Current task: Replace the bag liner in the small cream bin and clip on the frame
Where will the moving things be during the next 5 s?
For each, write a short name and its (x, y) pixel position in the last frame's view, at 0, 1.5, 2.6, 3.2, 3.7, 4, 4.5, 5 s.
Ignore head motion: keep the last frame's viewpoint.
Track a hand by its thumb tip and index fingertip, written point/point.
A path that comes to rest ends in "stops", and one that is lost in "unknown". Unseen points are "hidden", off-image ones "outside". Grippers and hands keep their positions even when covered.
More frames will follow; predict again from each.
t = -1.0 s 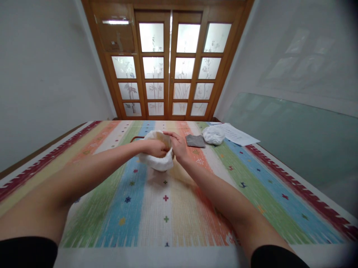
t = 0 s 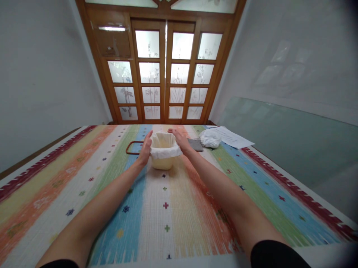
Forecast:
brown bin frame: (135, 147) (135, 147) (135, 147) (136, 147) (133, 152) (132, 147) (134, 147) (135, 135)
left hand: (150, 139)/(153, 131) (161, 149)/(154, 133) (150, 146)/(149, 147) (128, 148)/(124, 150) (123, 148)/(122, 147) (121, 147)/(122, 145) (123, 147)/(124, 145) (129, 141)/(130, 139)
right hand: (172, 130)/(167, 131) (170, 149)/(174, 132) (173, 152)/(174, 154) (183, 144)/(181, 151) (186, 139)/(184, 140) (167, 149)/(163, 145) (177, 145)/(172, 144) (183, 143)/(178, 141)

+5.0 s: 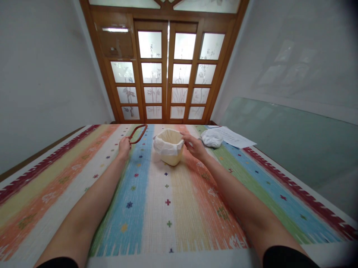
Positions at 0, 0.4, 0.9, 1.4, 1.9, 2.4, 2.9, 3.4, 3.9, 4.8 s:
small cream bin: (169, 149) (164, 156) stops
white bin liner: (169, 148) (163, 156) (162, 159) (162, 159) (162, 159) (162, 159) (162, 159) (162, 159) (162, 159) (162, 162)
brown bin frame: (138, 134) (146, 130) (160, 139) (161, 136) (165, 137) (164, 143) (163, 142) (162, 144) stops
left hand: (132, 140)/(133, 138) (144, 136)/(144, 135) (149, 139)/(149, 139) (144, 133)/(148, 127) (147, 134)/(152, 129) (151, 137)/(152, 135) (150, 139)/(152, 137) (150, 142)/(153, 137) (152, 144)/(158, 134) (154, 143)/(158, 133)
right hand: (185, 143)/(181, 140) (180, 146)/(176, 143) (178, 148)/(174, 144) (183, 141)/(180, 134) (179, 144)/(175, 141) (180, 144)/(177, 143) (180, 144)/(176, 144) (177, 144)/(173, 142) (172, 148)/(169, 140) (160, 149)/(158, 139)

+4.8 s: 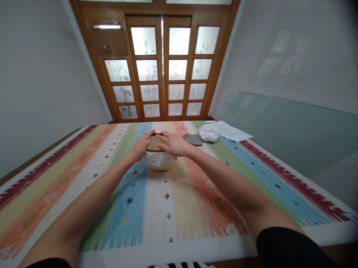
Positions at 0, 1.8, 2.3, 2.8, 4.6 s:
small cream bin: (159, 154) (160, 145) stops
white bin liner: (159, 158) (158, 144) stops
brown bin frame: (159, 142) (160, 131) stops
left hand: (151, 140)/(155, 130) (162, 147)/(155, 134) (162, 149)/(157, 137) stops
right hand: (157, 145)/(155, 136) (147, 136)/(146, 130) (147, 137)/(145, 132) (146, 134)/(149, 128) (152, 131)/(157, 123)

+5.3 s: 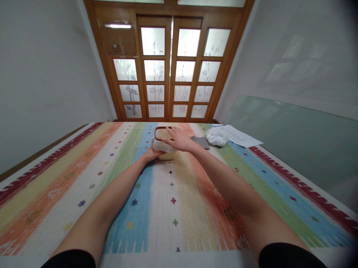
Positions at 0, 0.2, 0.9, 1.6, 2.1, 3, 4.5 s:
right hand: (161, 140)/(165, 128) (160, 146)/(166, 131) (160, 143)/(163, 128) (162, 144)/(166, 128) (163, 143)/(164, 127) (162, 138)/(166, 128) (176, 142)/(174, 133)

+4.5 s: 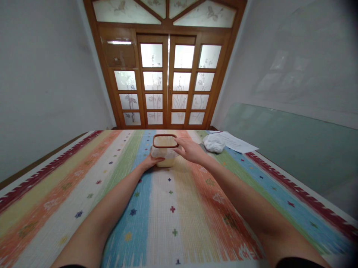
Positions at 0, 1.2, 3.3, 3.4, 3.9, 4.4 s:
white bin liner: (163, 153) (165, 153) (171, 142) (171, 141) (161, 154) (164, 153)
right hand: (174, 149)/(172, 140) (173, 145)/(170, 132) (146, 154)/(146, 143) (145, 152)/(146, 141) (148, 144)/(149, 138) (151, 143)/(157, 136)

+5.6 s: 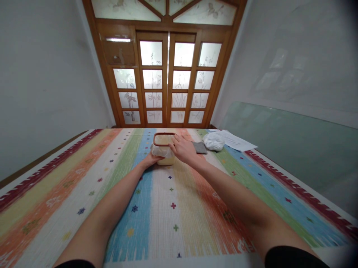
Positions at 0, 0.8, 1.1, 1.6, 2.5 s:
right hand: (168, 144)/(171, 139) (173, 144)/(173, 137) (174, 142)/(174, 133) (176, 137)/(174, 130) (168, 139)/(167, 129)

